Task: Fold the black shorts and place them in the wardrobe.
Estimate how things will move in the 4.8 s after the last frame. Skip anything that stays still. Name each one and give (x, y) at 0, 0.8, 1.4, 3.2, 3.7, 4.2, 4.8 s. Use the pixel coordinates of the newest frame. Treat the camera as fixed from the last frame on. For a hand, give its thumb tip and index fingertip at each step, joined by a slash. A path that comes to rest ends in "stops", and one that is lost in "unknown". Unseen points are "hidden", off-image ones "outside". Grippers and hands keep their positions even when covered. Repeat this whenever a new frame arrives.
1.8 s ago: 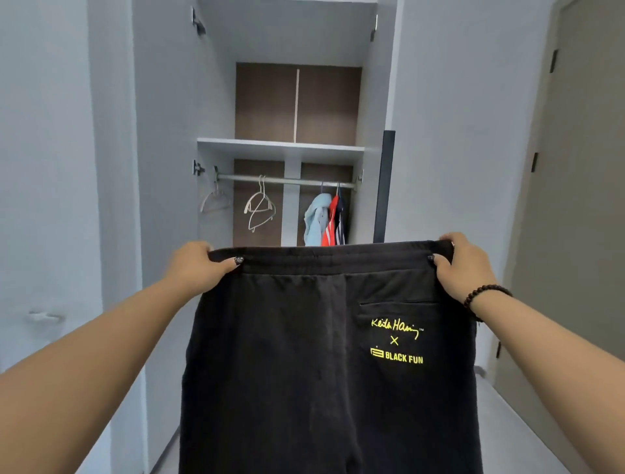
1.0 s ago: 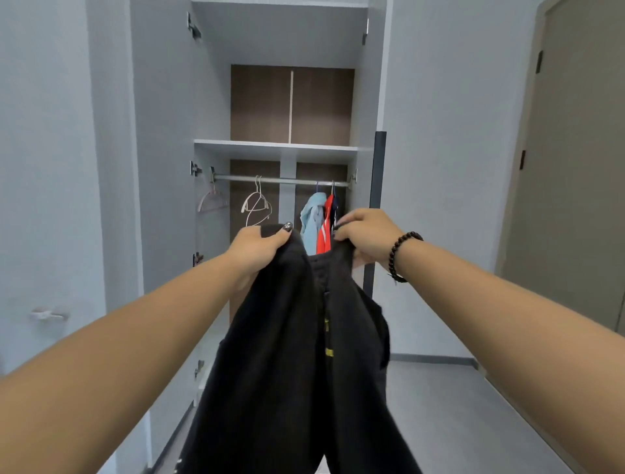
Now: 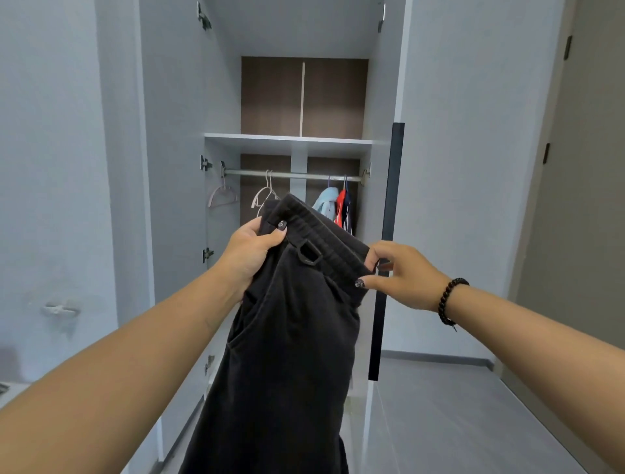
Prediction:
black shorts with yellow print: (288, 347) (303, 375) outside outside outside outside outside
left hand: (286, 228)/(291, 223) (276, 279)/(284, 265) (253, 422)/(269, 364) unknown
right hand: (357, 280)/(366, 276) (335, 299)/(343, 288) (326, 333)/(322, 347) outside outside outside outside

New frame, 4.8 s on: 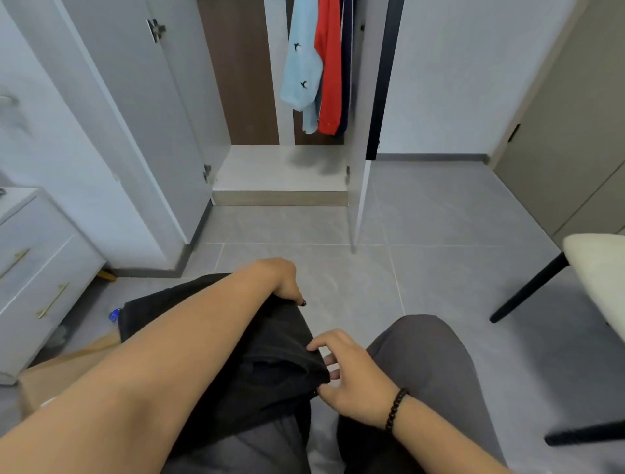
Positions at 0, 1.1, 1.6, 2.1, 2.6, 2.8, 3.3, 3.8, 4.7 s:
black shorts with yellow print: (256, 366) (263, 343) (283, 289) (267, 143) outside outside outside outside outside
left hand: (305, 302)/(283, 291) (274, 253)/(268, 262) (284, 253)/(281, 283) (236, 126)/(242, 142) outside outside outside outside outside
right hand: (316, 383)/(303, 353) (305, 321)/(302, 319) (313, 247)/(306, 242) (296, 141)/(301, 144) outside outside outside outside outside

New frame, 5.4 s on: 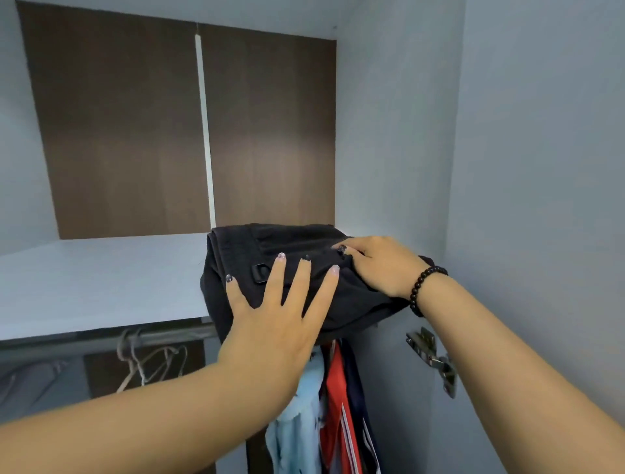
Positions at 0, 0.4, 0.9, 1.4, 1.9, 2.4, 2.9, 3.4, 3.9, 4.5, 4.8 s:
black shorts with yellow print: (308, 274) (319, 266) (320, 244) (331, 244) (349, 262) stops
left hand: (315, 349)/(333, 261) (305, 259)/(333, 231) (310, 254)/(325, 225) (301, 276)/(274, 245) (318, 370)/(284, 320) outside unknown
right hand: (346, 245)/(331, 259) (346, 235)/(353, 258) (339, 228)/(346, 242) (355, 260)/(364, 246) (389, 352)/(395, 313) outside unknown

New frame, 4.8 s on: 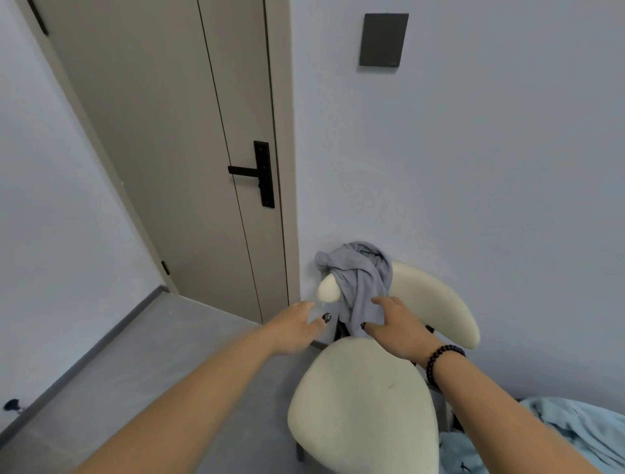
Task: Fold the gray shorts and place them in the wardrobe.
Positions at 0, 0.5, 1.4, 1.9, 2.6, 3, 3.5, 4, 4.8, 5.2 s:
gray shorts: (359, 279) (366, 292) (356, 297) (290, 300) outside hidden hidden hidden hidden outside
left hand: (327, 315)/(312, 299) (314, 257)/(301, 251) (310, 276)/(290, 273) (257, 287)/(241, 258) outside unknown
right hand: (362, 322)/(372, 296) (334, 251)/(334, 246) (322, 245)/(325, 245) (259, 226)/(242, 226) unknown

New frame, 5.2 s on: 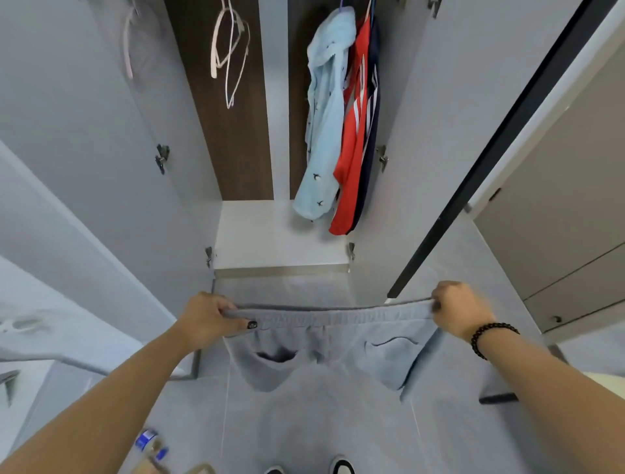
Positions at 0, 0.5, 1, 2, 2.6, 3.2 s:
gray shorts: (327, 352) (330, 352) (351, 346) (368, 382) (320, 439) (279, 469)
left hand: (249, 324)/(233, 329) (309, 319)/(289, 326) (366, 373)/(346, 336) (341, 368)/(354, 370) (281, 405)/(299, 390) (236, 464)/(255, 462)
right hand: (443, 305)/(442, 313) (404, 328)/(406, 328) (360, 333)/(358, 341) (407, 373)/(410, 347) (374, 413)/(366, 412) (307, 440)/(299, 411)

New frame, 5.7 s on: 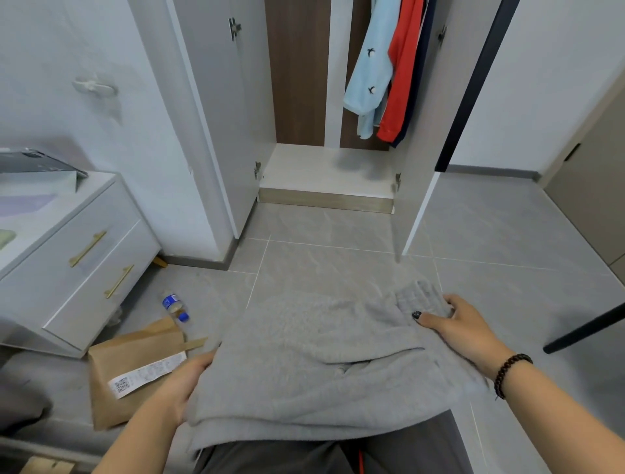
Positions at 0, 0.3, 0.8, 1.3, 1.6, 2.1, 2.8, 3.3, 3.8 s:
gray shorts: (327, 366) (338, 335) (281, 381) (281, 365) (265, 378) (248, 377) (240, 369) (293, 298) (351, 185)
left hand: (233, 359)/(244, 361) (237, 313)/(248, 307) (213, 321)/(247, 335) (224, 333)/(204, 314) (293, 283)/(292, 270) (301, 292)/(285, 289) (283, 285)/(258, 287) (271, 223)/(271, 230) (316, 146)/(312, 156)
right hand: (412, 313)/(425, 305) (439, 244)/(454, 229) (254, 316)/(256, 295) (335, 348)/(334, 338) (317, 360)/(320, 350) (302, 365)/(310, 370) (282, 364)/(293, 360) (343, 282)/(348, 275) (399, 179)/(399, 177)

